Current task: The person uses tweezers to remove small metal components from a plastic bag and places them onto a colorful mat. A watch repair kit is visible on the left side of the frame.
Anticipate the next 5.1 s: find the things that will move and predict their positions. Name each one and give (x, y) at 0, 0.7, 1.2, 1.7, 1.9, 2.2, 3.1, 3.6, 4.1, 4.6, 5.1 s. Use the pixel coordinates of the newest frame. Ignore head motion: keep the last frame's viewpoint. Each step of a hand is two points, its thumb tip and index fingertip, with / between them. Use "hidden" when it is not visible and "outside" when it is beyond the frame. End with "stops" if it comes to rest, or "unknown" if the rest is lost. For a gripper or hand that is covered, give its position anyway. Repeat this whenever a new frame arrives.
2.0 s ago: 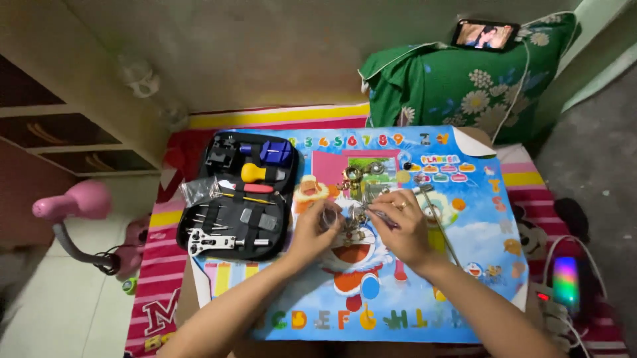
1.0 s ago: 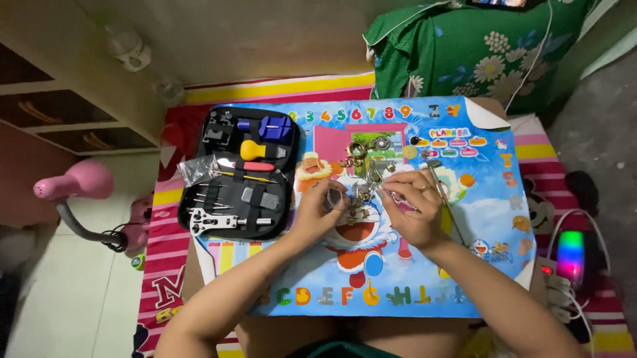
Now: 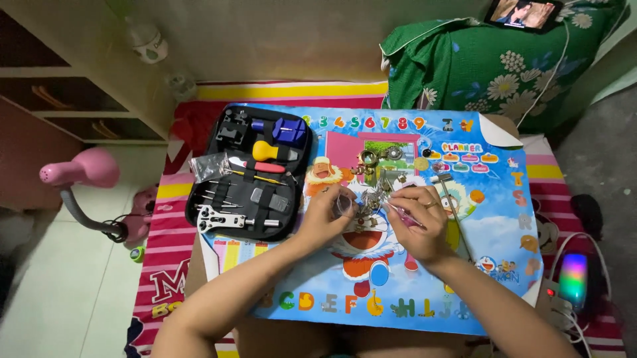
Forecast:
metal tweezers: (402, 213) (405, 218) (404, 217) (404, 213) (412, 204) (415, 200) (423, 190) (417, 189) (415, 191) (417, 190) (429, 189)
right hand: (385, 202)/(388, 204) (387, 204)/(389, 205) (387, 203)/(389, 206) (387, 200)/(389, 203) (394, 193)/(394, 194) (396, 190)/(396, 189) (405, 182)/(407, 183) (399, 184)/(400, 185) (395, 185)/(400, 185) (398, 184)/(402, 185) (402, 181)/(404, 184)

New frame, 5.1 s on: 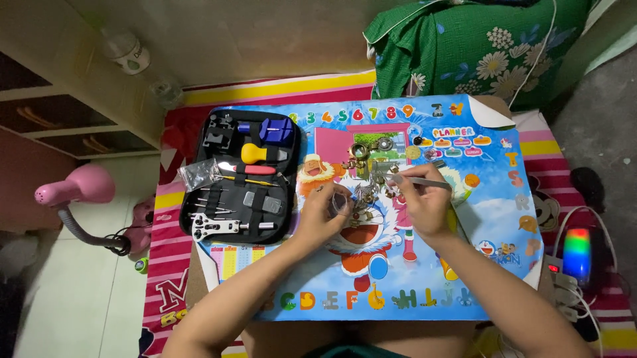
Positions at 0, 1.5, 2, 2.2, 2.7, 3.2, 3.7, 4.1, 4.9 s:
metal tweezers: (420, 181) (407, 185) (409, 185) (410, 184) (412, 191) (403, 214) (380, 232) (395, 223) (397, 186)
right hand: (392, 174)/(395, 178) (387, 181)/(387, 180) (388, 178)/(388, 179) (389, 178)/(388, 178) (389, 183)/(390, 184) (383, 203)/(380, 205) (364, 225)/(363, 227) (373, 213)/(373, 214) (382, 182)/(379, 182)

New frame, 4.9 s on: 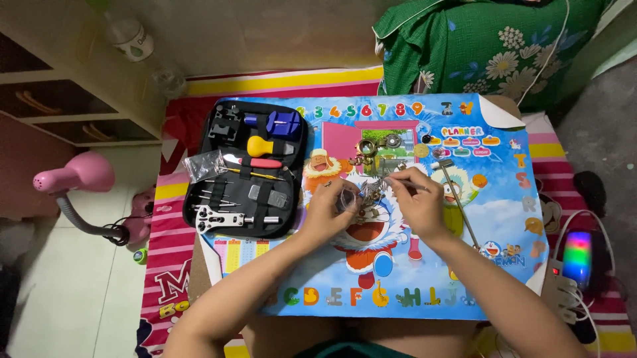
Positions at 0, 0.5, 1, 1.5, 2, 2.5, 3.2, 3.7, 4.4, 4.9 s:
metal tweezers: (406, 183) (391, 204) (440, 172) (434, 175) (423, 185) (423, 183) (418, 181) (418, 181) (412, 186) (420, 184)
right hand: (390, 178)/(388, 178) (376, 204)/(376, 203) (415, 168)/(419, 170) (413, 175)/(412, 174) (404, 181)/(403, 185) (404, 179)/(403, 181) (403, 178)/(401, 178) (397, 178)/(398, 179) (395, 178)/(394, 179) (402, 176)/(401, 178)

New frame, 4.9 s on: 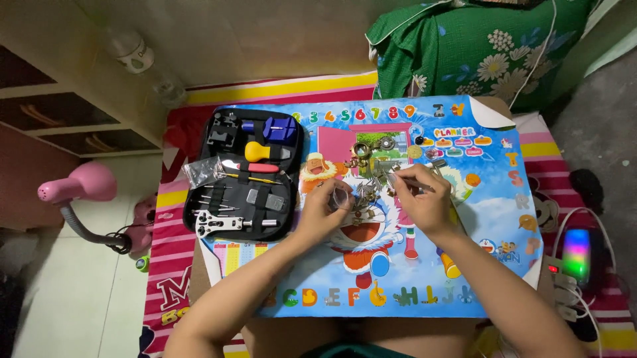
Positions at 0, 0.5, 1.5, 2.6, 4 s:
metal tweezers: (411, 182) (411, 188) (416, 182) (393, 206) (405, 185)
right hand: (394, 175)/(393, 177) (396, 183)/(393, 185) (398, 180)/(400, 180) (380, 205)/(385, 206) (389, 182)/(389, 181)

